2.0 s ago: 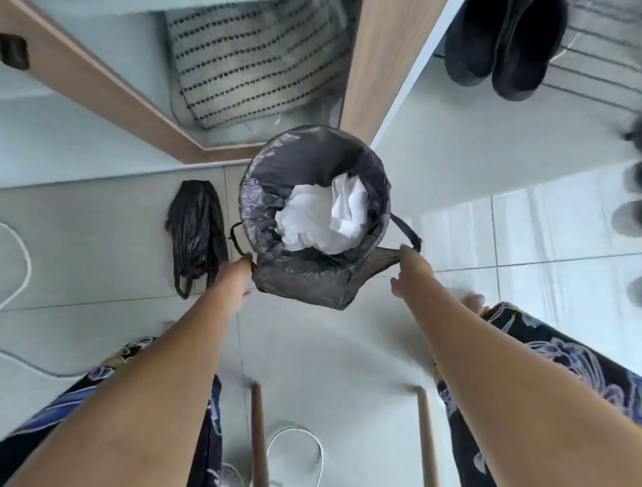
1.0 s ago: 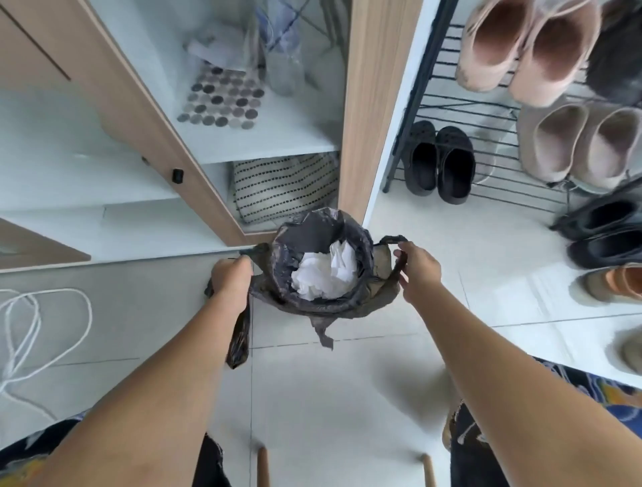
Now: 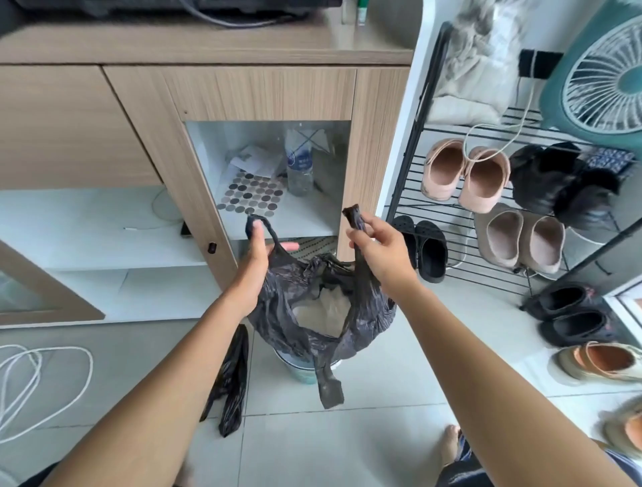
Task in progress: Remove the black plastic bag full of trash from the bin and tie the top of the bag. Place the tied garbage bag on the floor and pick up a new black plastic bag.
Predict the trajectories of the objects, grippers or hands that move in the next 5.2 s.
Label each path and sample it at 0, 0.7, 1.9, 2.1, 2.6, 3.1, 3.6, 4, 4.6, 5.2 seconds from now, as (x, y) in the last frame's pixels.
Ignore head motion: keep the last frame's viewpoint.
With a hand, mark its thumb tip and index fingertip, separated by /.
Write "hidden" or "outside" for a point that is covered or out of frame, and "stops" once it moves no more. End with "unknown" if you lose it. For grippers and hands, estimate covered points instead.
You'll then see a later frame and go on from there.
black plastic bag full of trash: (321, 311) (317, 336) (305, 355) (307, 342) (309, 350) (318, 315) (328, 337) (372, 304) (434, 329) (422, 335)
left hand: (254, 218)/(303, 247) (307, 273)/(308, 277) (308, 292)/(300, 293) (300, 275)/(303, 286) (271, 272)/(282, 269) (230, 311)/(224, 309) (294, 295)/(281, 295) (334, 288)/(334, 284) (407, 308)/(408, 310) (408, 329)/(406, 313)
right hand: (348, 230)/(346, 218) (359, 244)/(365, 239) (323, 259)/(325, 285) (329, 252)/(326, 277) (354, 266)/(350, 279) (407, 299)/(416, 300) (363, 271)/(381, 293) (420, 286)/(424, 288) (479, 324)/(479, 324) (453, 334)/(455, 323)

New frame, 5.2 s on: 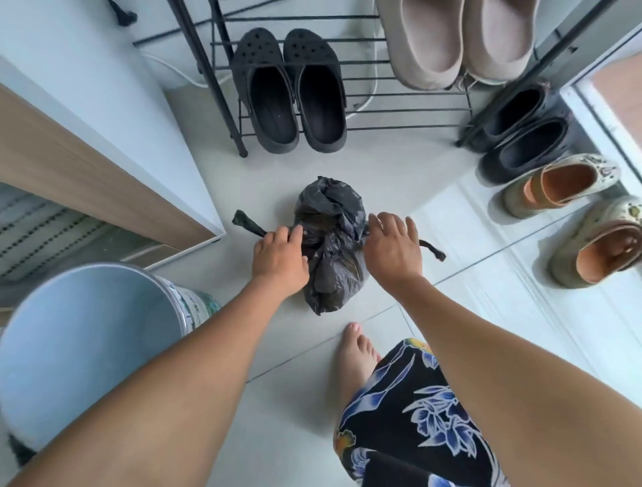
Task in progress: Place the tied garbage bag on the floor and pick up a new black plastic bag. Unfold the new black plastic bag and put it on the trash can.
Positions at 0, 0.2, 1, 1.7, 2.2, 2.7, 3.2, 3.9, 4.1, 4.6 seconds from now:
empty black plastic bag: (20, 451) (20, 451) (20, 451) (20, 451) outside hidden hidden outside outside outside
left hand: (304, 253)/(297, 224) (295, 246)/(283, 209) outside outside (25, 444)/(28, 434) outside outside (38, 397)/(43, 398) outside/(2, 392) outside
right hand: (371, 239)/(372, 216) (349, 222)/(357, 188) outside (64, 406)/(45, 424) (50, 418)/(34, 423) outside outside (124, 328)/(78, 337) (99, 326)/(85, 331) (43, 354)/outside

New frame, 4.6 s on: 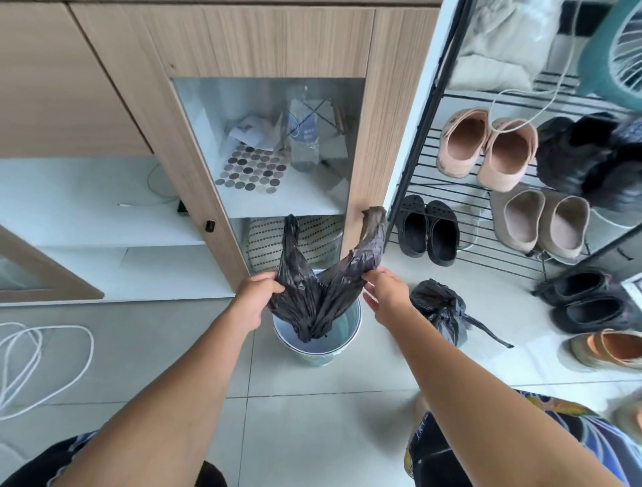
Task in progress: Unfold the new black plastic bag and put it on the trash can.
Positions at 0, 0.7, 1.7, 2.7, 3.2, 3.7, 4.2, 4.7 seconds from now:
empty black plastic bag: (319, 297) (332, 320) (328, 321) (330, 315) (325, 320) (319, 292) (315, 287) (315, 296)
left hand: (282, 293)/(283, 274) (275, 269)/(273, 302) (298, 316)/(301, 314) (268, 319)/(278, 289) (300, 331)/(307, 330) (303, 325)/(299, 261) (297, 275)/(293, 280) (261, 300)/(274, 308)
right hand: (363, 279)/(367, 270) (344, 292)/(359, 315) (357, 317)/(348, 321) (394, 304)/(388, 305) (337, 302)/(336, 312) (337, 269)/(335, 258) (360, 274)/(353, 277) (389, 307)/(372, 308)

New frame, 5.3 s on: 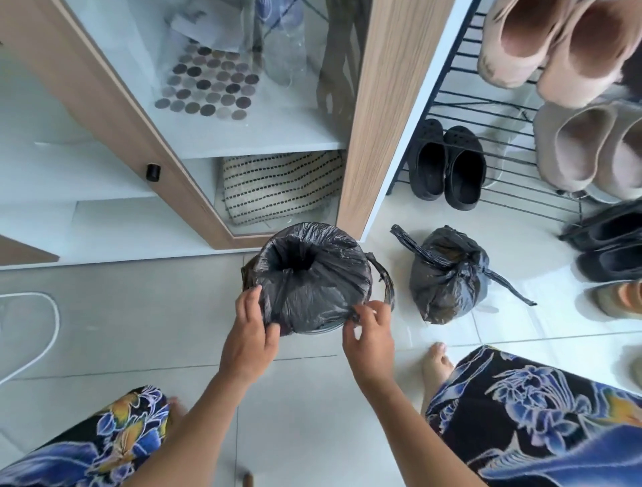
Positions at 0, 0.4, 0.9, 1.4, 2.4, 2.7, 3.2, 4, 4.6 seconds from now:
empty black plastic bag: (309, 278) (312, 288) (311, 288) (310, 296) (310, 289) (319, 287) stops
left hand: (271, 321)/(258, 291) (267, 328)/(262, 324) (231, 259)/(254, 257) (234, 273)/(274, 281) (255, 262)/(262, 274) (259, 275)/(264, 283) (302, 288)/(304, 277) (297, 296)/(297, 277) (320, 301)/(303, 291)
right hand: (350, 321)/(351, 310) (367, 344)/(361, 339) (374, 267)/(370, 261) (359, 294)/(348, 305) (314, 296)/(307, 284) (316, 312)/(311, 279) (323, 283)/(318, 270) (329, 318)/(331, 320) (328, 275)/(327, 264)

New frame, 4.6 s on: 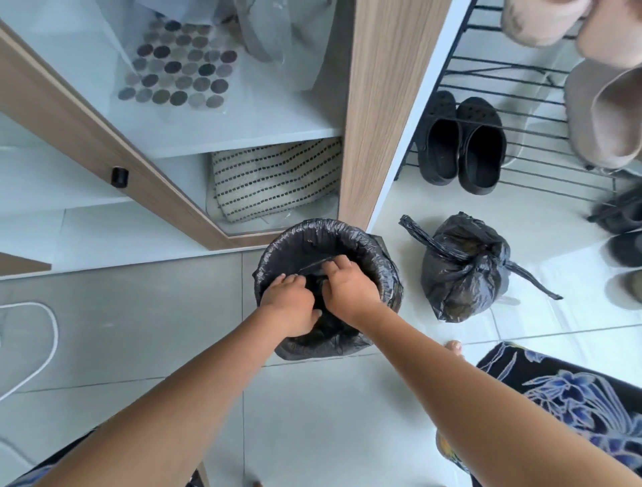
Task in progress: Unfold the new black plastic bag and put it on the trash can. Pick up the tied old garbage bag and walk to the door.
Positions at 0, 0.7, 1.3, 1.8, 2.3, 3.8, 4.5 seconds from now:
black plastic bag full of trash: (465, 267) (465, 267) (471, 268) outside hidden hidden outside
empty black plastic bag: (325, 283) (294, 261) (294, 261) (294, 261) hidden hidden hidden
left hand: (321, 307)/(303, 296) (469, 257)/(460, 233) (438, 247)/(432, 244) outside unknown
right hand: (329, 279)/(329, 264) (553, 269)/(546, 261) (531, 276)/(517, 268) outside unknown

